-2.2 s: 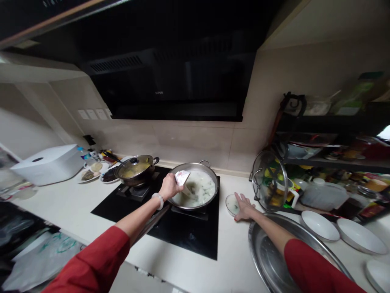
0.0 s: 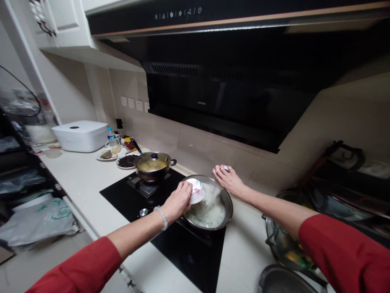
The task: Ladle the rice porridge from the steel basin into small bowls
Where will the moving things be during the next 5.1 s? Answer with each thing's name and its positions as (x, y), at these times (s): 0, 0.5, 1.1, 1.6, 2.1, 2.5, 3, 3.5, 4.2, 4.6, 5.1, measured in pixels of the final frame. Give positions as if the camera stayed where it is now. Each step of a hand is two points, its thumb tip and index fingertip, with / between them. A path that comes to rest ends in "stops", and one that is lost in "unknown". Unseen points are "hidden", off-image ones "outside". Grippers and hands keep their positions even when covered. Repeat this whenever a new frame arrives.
white patterned bowl with dark rim: (196, 191) (198, 189) (200, 193) (190, 188) (213, 191) (325, 286) outside outside outside outside outside
white patterned bowl with dark rim: (223, 173) (224, 170) (225, 175) (224, 189) (290, 219) outside outside outside hidden hidden hidden
left hand: (187, 200)/(195, 190) (194, 195)/(199, 187) (195, 200)/(201, 192) (190, 185)/(185, 190) (205, 191)/(208, 188) (307, 274)/(304, 268) unknown
right hand: (222, 180)/(210, 169) (218, 178)/(203, 167) (217, 183)/(204, 173) (221, 202)/(227, 180) (286, 241)/(284, 197) outside outside outside outside unknown

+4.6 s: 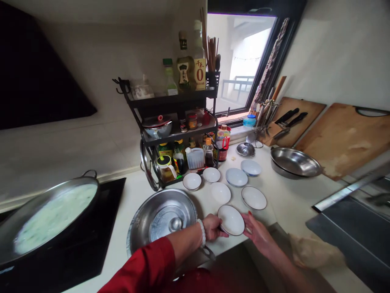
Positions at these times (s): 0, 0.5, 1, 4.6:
long-handled steel ladle: (190, 236) (190, 236) (195, 241) (84, 274)
right hand: (248, 212)/(240, 215) (257, 225)/(254, 226) (214, 250)/(210, 242) (105, 278)/(123, 266)

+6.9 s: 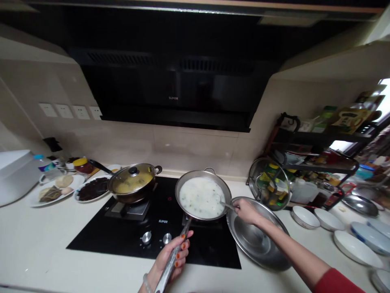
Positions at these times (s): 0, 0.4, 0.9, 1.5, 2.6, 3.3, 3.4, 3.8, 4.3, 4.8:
long-handled steel ladle: (231, 208) (232, 205) (244, 205) (278, 241) (225, 205) (273, 233) (273, 240) (260, 210) (227, 207) (233, 204)
left hand: (185, 234)/(191, 232) (186, 234)/(191, 232) (185, 235)/(191, 232) (188, 233)/(192, 231) (190, 239)/(190, 231) (192, 238)/(191, 231) stops
right hand: (238, 209)/(236, 214) (240, 209)/(240, 211) (257, 212)/(254, 210) (294, 258)/(288, 253) (239, 210)/(237, 209) (290, 246)/(283, 246) (293, 257)/(282, 251) (276, 229)/(268, 219) (238, 211)/(234, 213) (246, 211)/(244, 210)

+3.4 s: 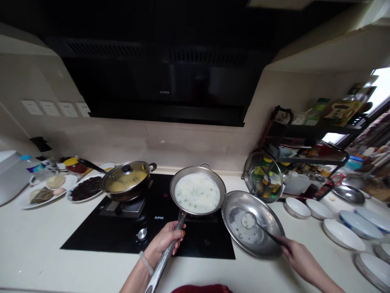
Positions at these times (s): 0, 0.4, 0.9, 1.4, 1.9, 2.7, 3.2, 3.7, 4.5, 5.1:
long-handled steel ladle: (266, 231) (254, 203) (222, 201) (226, 199) (259, 211) (249, 219) (243, 204) (218, 203) (227, 203) (254, 207)
right hand: (284, 246)/(274, 241) (268, 221)/(261, 212) (232, 205)/(228, 207) (239, 204)/(238, 204) (278, 222)/(272, 219) (260, 228)/(256, 223) (259, 215)/(254, 210) (227, 207)/(222, 207) (238, 208)/(239, 208) (272, 216)/(266, 213)

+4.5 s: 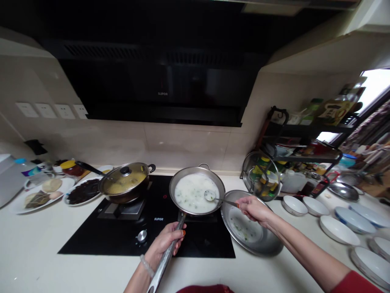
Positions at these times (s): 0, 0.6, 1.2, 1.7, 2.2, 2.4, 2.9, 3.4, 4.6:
long-handled steel ladle: (226, 202) (253, 206) (263, 227) (227, 199) (217, 201) (220, 200) (232, 200) (263, 224) hidden
right hand: (237, 207)/(238, 207) (270, 214)/(265, 211) (286, 255)/(271, 240) (238, 209)/(232, 205) (229, 206)/(227, 204) (232, 205)/(230, 205) (245, 207)/(242, 204) (278, 236)/(271, 234) unknown

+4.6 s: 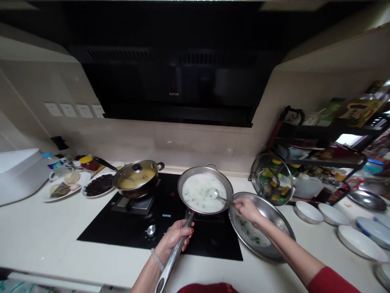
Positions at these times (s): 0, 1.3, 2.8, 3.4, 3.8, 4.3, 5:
long-handled steel ladle: hidden (275, 226) (225, 202) (262, 210) (278, 230) (248, 199) (222, 200)

